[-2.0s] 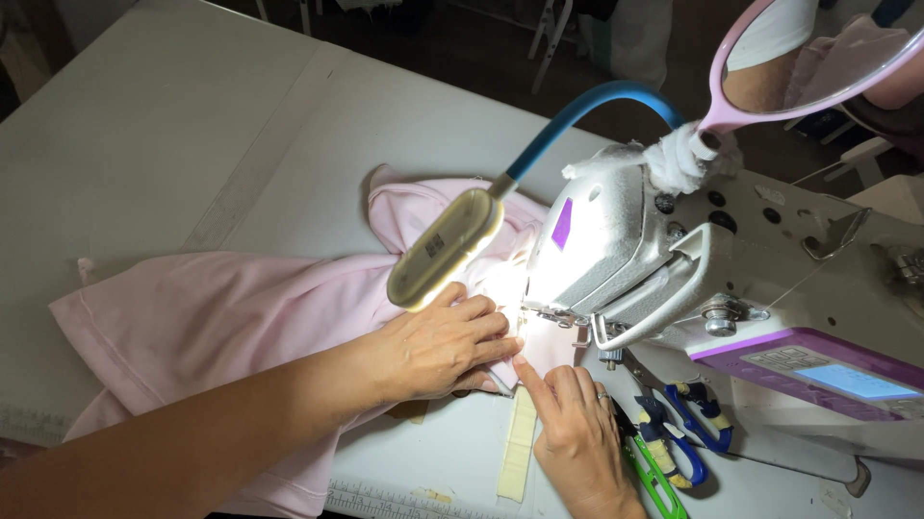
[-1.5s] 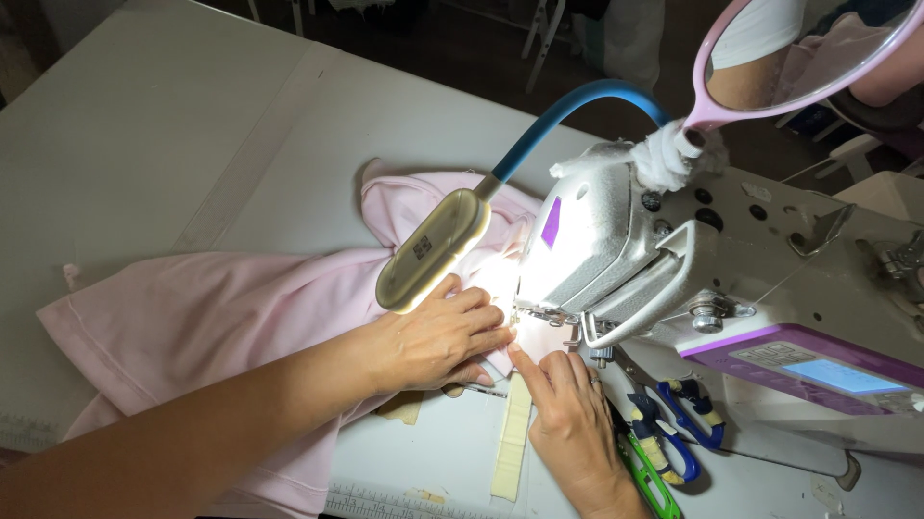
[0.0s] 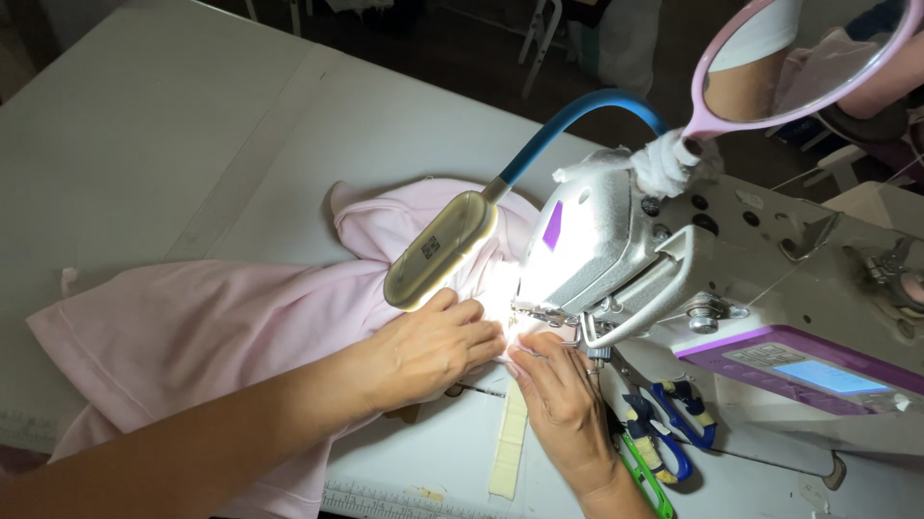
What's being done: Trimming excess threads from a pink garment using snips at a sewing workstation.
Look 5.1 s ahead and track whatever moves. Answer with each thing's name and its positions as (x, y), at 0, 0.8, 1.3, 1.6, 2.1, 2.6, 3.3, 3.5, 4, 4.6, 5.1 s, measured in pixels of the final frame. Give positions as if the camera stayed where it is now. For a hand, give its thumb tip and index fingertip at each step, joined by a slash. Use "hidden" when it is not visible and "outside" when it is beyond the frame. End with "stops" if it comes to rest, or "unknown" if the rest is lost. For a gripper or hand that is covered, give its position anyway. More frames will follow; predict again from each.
pink garment: (274, 324) (275, 320) (275, 322) (278, 319) (279, 316) (278, 313) (280, 312) stops
left hand: (482, 351)/(490, 348) (488, 361)/(495, 340) (498, 366)/(495, 347) (501, 366)/(496, 350) (500, 363)/(496, 347) (499, 352)/(497, 340) (496, 344)/(513, 330) (494, 342)/(498, 336) (486, 340)/(508, 323) stops
right hand: (513, 364)/(514, 352) (515, 355)/(513, 343) (518, 358)/(517, 331) (527, 345)/(512, 334) (525, 343)/(515, 326) (525, 356)/(524, 329) (532, 352)/(524, 331) (531, 353)/(525, 328) (544, 349)/(541, 328) (569, 334)/(563, 320) (538, 351)/(534, 331)

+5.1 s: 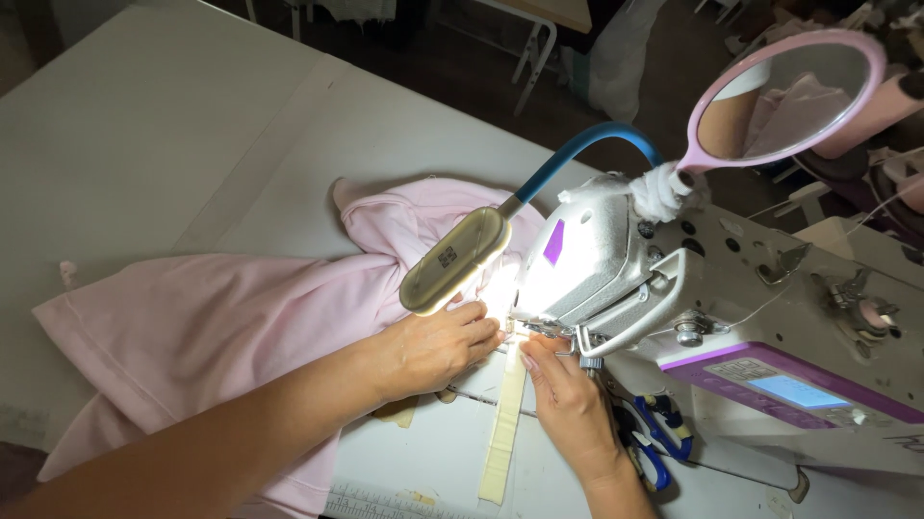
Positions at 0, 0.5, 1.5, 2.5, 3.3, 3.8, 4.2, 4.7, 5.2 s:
pink garment: (282, 317) (199, 343) (257, 460) outside outside (280, 516) (325, 488) (327, 497) outside
left hand: (481, 347)/(495, 334) (379, 424)/(390, 397) (336, 357)/(337, 381) (260, 467)/(301, 409) (193, 507)/(206, 381) (260, 408)/(177, 482) (269, 404)/(179, 427) (287, 423)/(202, 449) (371, 464)/(371, 474)
right hand: (529, 363)/(525, 344) (459, 467)/(455, 438) (464, 354)/(458, 390) (370, 482)/(387, 472) (433, 401)/(428, 430) (432, 483)/(393, 449) (461, 396)/(481, 431) (460, 394)/(480, 432) (430, 414)/(441, 390)

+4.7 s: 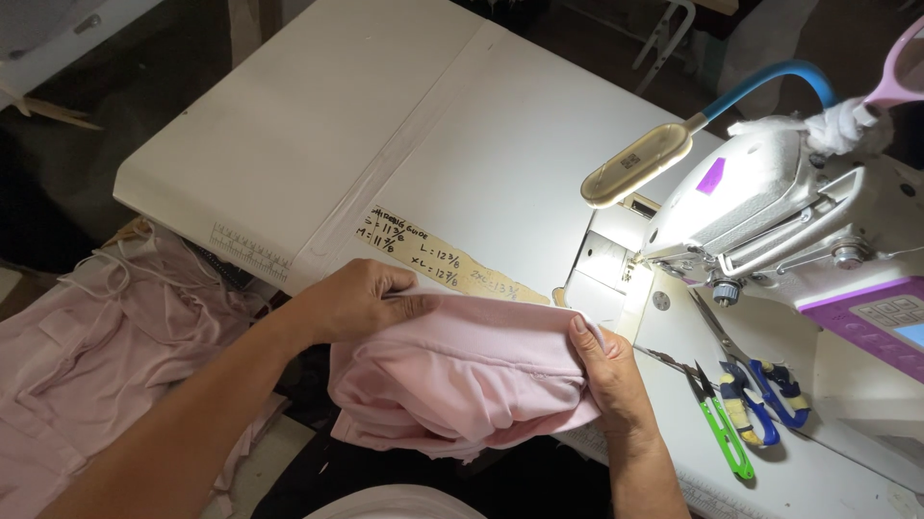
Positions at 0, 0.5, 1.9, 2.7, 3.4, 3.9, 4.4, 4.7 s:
pink garment: (459, 372) (449, 403) (423, 176) (425, 185) stops
green thread snips: (719, 421) (719, 421) (713, 419) (596, 316) (601, 290) (605, 316) (592, 343) (589, 341)
left hand: (442, 303)/(381, 307) (502, 349)/(496, 363) (542, 273)/(552, 270) (548, 333)/(544, 312) (524, 336)/(515, 326) (539, 316)/(549, 315) (540, 316)/(549, 321) (537, 316)/(548, 322)
right hand: (573, 320)/(587, 355) (555, 321)/(564, 306) (703, 426)/(715, 414) (559, 305)/(563, 342) (559, 273)/(565, 292) (574, 311)/(596, 285) (562, 337)/(588, 320) (560, 335)/(586, 319)

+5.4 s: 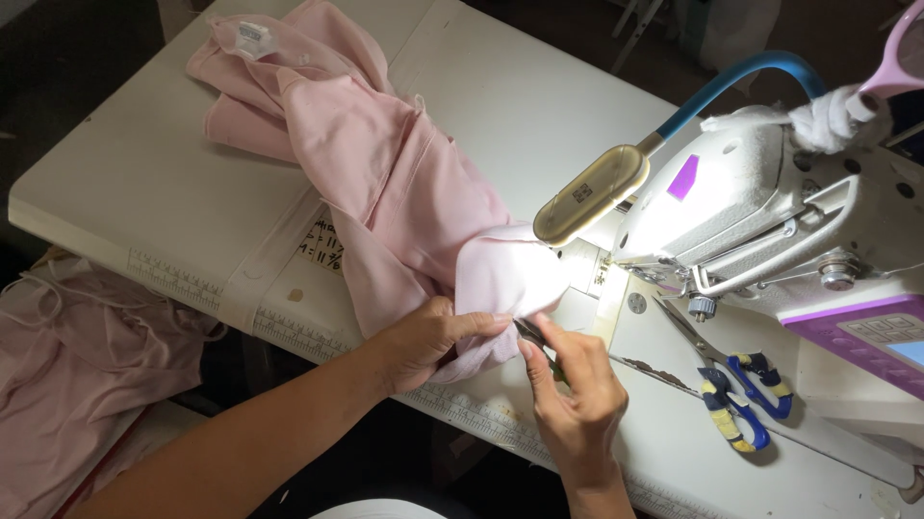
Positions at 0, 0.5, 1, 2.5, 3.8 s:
green thread snips: (546, 350) (564, 345) (543, 380) (559, 363) (557, 367)
left hand: (508, 322)/(520, 330) (515, 314)/(524, 296) (495, 264)/(509, 270) (519, 319)/(511, 317) (520, 322)/(501, 324)
right hand: (527, 345)/(542, 319) (527, 326)/(528, 319) (521, 356)/(512, 351) (540, 350)/(558, 334) (539, 354)/(554, 335)

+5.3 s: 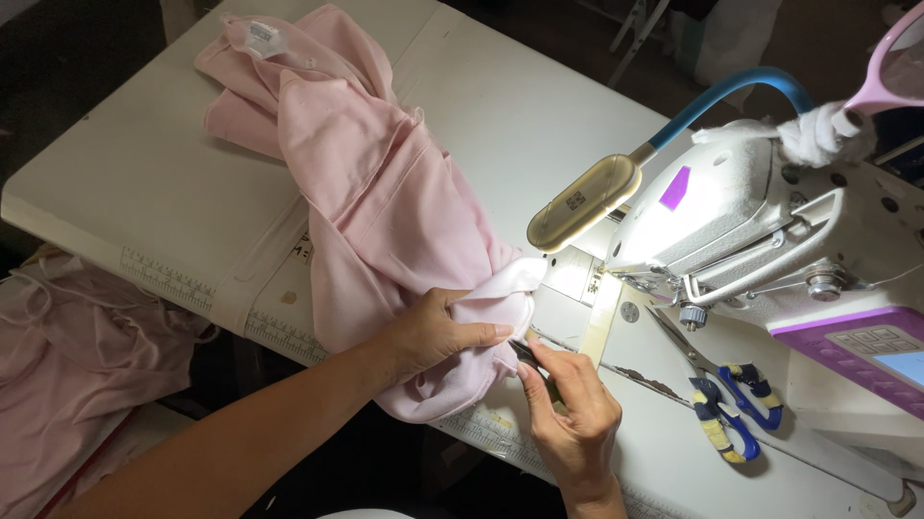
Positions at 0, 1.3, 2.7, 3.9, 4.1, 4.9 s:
green thread snips: (543, 373) (563, 371) (554, 387) (554, 383) (554, 382) (553, 374)
left hand: (510, 332)/(516, 317) (510, 348)/(504, 349) (510, 344)/(487, 351) (510, 344)/(487, 353) (512, 344)/(481, 353) (514, 344)/(495, 352)
right hand: (525, 366)/(533, 342) (548, 373)/(557, 341) (534, 375)/(551, 356) (522, 380)/(534, 351) (523, 377)/(536, 350) (522, 371)/(537, 346)

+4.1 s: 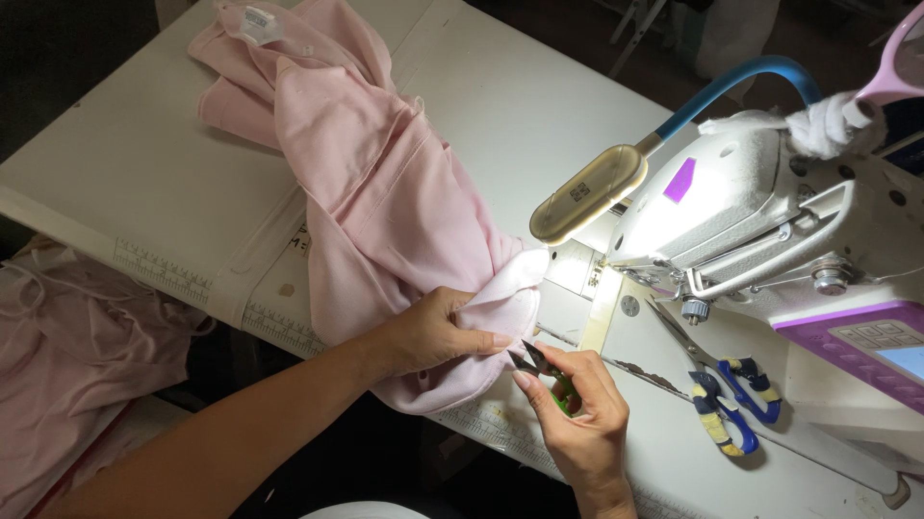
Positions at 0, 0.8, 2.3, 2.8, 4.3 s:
left hand: (510, 342)/(479, 352) (512, 343)/(493, 350) (515, 353)/(469, 364) (512, 355)/(467, 360) (509, 344)/(501, 350)
right hand: (521, 376)/(535, 348) (521, 370)/(536, 345) (544, 386)/(553, 354) (530, 386)/(542, 359) (539, 367)/(555, 354)

